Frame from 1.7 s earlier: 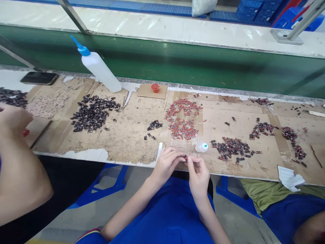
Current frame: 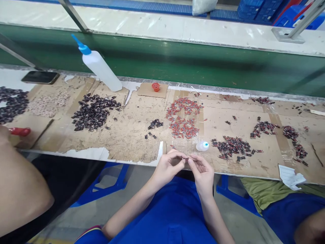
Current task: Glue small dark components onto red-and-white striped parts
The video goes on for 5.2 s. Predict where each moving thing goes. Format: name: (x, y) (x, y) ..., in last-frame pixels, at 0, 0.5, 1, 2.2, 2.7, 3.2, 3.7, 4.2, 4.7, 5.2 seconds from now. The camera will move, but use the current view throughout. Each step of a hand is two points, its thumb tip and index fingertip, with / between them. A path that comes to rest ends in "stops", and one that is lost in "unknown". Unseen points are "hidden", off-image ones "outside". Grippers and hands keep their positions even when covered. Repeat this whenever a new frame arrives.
small glue bottle with blue tip: (203, 146) (203, 146) (202, 145) (207, 152) (203, 151) (204, 151) (209, 151) (209, 145) stops
small dark component: (186, 159) (217, 154) hidden hidden hidden hidden hidden hidden hidden hidden
red-and-white striped part: (187, 159) (215, 154) hidden hidden hidden hidden hidden hidden hidden hidden
red-and-white striped part: hidden (173, 146) (173, 146) hidden hidden hidden hidden (176, 146) (185, 159) (193, 156)
left hand: (185, 161)/(187, 159) (184, 154)/(185, 146) (153, 137)/(160, 136) (181, 151)/(184, 148) (182, 151)/(183, 149) (182, 152)/(183, 149) (182, 152)/(184, 150) (171, 146)/(176, 146) (175, 149)/(180, 145) (181, 152)/(183, 148)
right hand: (189, 159)/(190, 156) (219, 154)/(218, 152) (199, 150)/(206, 142) (208, 149)/(204, 151) (202, 149)/(199, 151) (203, 149)/(200, 152) (210, 148)/(206, 153) (199, 145)/(214, 146) (187, 162)/(189, 157) (195, 157)/(192, 156)

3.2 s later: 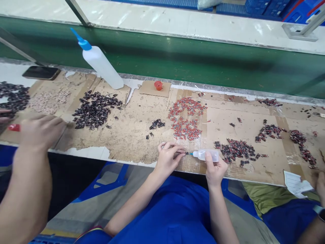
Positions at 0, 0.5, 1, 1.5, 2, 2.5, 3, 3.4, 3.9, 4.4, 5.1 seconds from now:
small glue bottle with blue tip: (207, 155) (211, 155) (212, 148) (210, 149) (210, 149) (210, 149) (210, 149) (210, 149) (210, 149) (220, 153) (231, 157)
small dark component: (186, 153) (186, 153) (185, 152) (185, 152) (185, 152) (189, 158) (189, 161) (193, 163) hidden hidden hidden
red-and-white striped part: hidden hidden (178, 148) (187, 163) (195, 160) (191, 159) (191, 160) (195, 162) hidden hidden hidden
small dark component: hidden hidden hidden hidden hidden hidden hidden hidden hidden (152, 135) (163, 147)
left hand: (183, 154)/(185, 151) (183, 154)/(186, 152) (172, 147)/(178, 147) (176, 152)/(182, 147) (183, 154)/(185, 150) (186, 158)/(190, 158) (187, 162)/(191, 160) (191, 164)/(194, 164) (158, 141)/(159, 136) (146, 137)/(152, 137) (164, 148)/(163, 148)
right hand: (206, 152)/(202, 155) (213, 152)/(209, 156) (202, 148)/(218, 150) (189, 166)/(191, 161) (197, 161)/(194, 159) (192, 160)/(191, 160) (191, 163)/(190, 163) (195, 166)/(195, 162) (228, 160)/(236, 148) (210, 154)/(220, 152) (237, 156)/(230, 152)

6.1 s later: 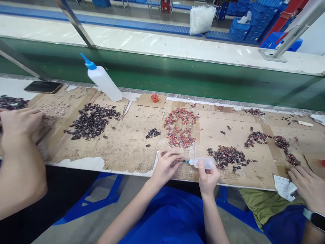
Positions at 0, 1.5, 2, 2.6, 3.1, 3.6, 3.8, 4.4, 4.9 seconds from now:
small glue bottle with blue tip: (203, 163) (204, 147) stops
red-and-white striped part: hidden (175, 156) (179, 159) (186, 163) (191, 161) (188, 161) (187, 162) (187, 161) (186, 164)
left hand: (181, 161)/(184, 159) (171, 158)/(176, 157) (183, 165)/(185, 164) (186, 164)/(185, 163) (180, 160)/(185, 161) (184, 163)/(187, 163) (184, 163)/(187, 163) (183, 163)/(186, 163) (183, 166)/(186, 165)
right hand: (199, 160)/(199, 163) (197, 148)/(211, 148) (180, 171)/(182, 167) (186, 167)/(185, 167) (192, 164)/(190, 161) (189, 164)/(186, 161) (187, 164)/(185, 162) (186, 164)/(184, 162) (186, 167)/(184, 163)

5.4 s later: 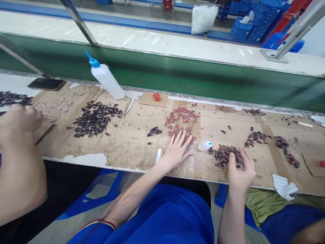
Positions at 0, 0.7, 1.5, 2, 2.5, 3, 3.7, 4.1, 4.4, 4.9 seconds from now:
small glue bottle with blue tip: (205, 146) (202, 145) (207, 163) (197, 162) (198, 162) (207, 160) (202, 146) stops
small dark component: (150, 143) (163, 151) (179, 161) (179, 161) (179, 161) (179, 161) (179, 161) (178, 161) (178, 161) (182, 162)
red-and-white striped part: hidden hidden hidden hidden hidden hidden (183, 152) (190, 160) (189, 159) (185, 159)
left hand: (192, 152)/(191, 136) (150, 142)/(155, 143) (177, 162)/(180, 158) (177, 161)/(180, 159) (177, 160)/(179, 161) (176, 160)/(179, 160) (180, 155)/(186, 156) (187, 163)/(191, 167) (179, 162)/(181, 159) (179, 161)/(182, 161)
right hand: (231, 153)/(237, 147) (200, 150)/(205, 143) (203, 161)/(202, 160) (193, 159)/(193, 162) (195, 158)/(193, 161) (205, 157)/(204, 156) (197, 150)/(215, 143) (190, 162)/(188, 162) (190, 160)/(189, 159) (185, 162)/(183, 160)

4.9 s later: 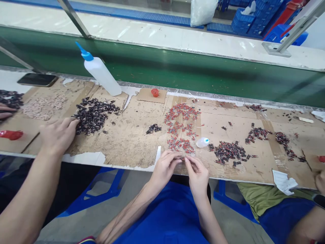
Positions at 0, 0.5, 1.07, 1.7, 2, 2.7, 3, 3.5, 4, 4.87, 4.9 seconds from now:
small glue bottle with blue tip: (203, 142) (203, 142) (203, 142) (203, 142) (203, 142) (210, 148) (208, 154) (201, 159) (197, 158) (201, 159) (202, 159)
small dark component: hidden hidden hidden hidden hidden (164, 140) (171, 149) (179, 156) stops
left hand: (180, 159)/(183, 158) (182, 160)/(186, 159) (182, 160)/(185, 159) (157, 132)/(161, 126) (163, 143)/(163, 130) (160, 142)/(163, 144) (169, 147)/(170, 149) (175, 157)/(176, 159) stops
right hand: (186, 160)/(183, 158) (186, 162)/(184, 158) (186, 162)/(184, 158) (214, 149)/(222, 143) (195, 146)/(204, 138) (202, 151)/(208, 145) (205, 155)/(205, 150) (199, 155)/(197, 157) (194, 154)/(193, 157) (200, 153)/(198, 156) (201, 153)/(199, 156)

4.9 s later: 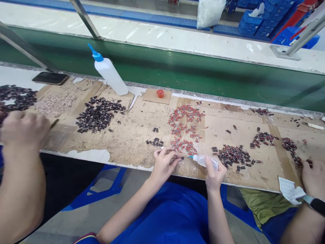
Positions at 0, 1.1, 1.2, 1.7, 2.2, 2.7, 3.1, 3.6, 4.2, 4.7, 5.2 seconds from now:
small glue bottle with blue tip: (206, 162) (211, 152) (211, 152) (211, 152) (211, 152) (211, 152) (211, 152) (211, 152) (213, 156) (207, 162) (199, 162)
small dark component: (182, 158) hidden hidden (183, 158) (186, 161) (187, 162) (188, 164) hidden hidden hidden hidden
small dark component: hidden hidden hidden hidden hidden hidden hidden hidden (167, 152) (179, 159) (181, 159)
left hand: (178, 158)/(179, 159) (189, 162)/(190, 161) (189, 163)/(190, 160) (180, 157)/(184, 158) (183, 161)/(188, 160) (184, 162)/(189, 162) (186, 165)/(190, 166) (164, 149)/(169, 147) (164, 151)/(166, 152) (177, 159)/(179, 159) (177, 159)/(180, 154)
right hand: (205, 157)/(202, 159) (188, 163)/(189, 160) (191, 161)/(189, 159) (188, 163)/(188, 162) (188, 164)/(186, 162) (188, 164)/(185, 161) (189, 167)/(186, 163) (227, 162)/(229, 157) (204, 158)/(212, 154) (199, 162)/(204, 158) (196, 159)/(197, 162)

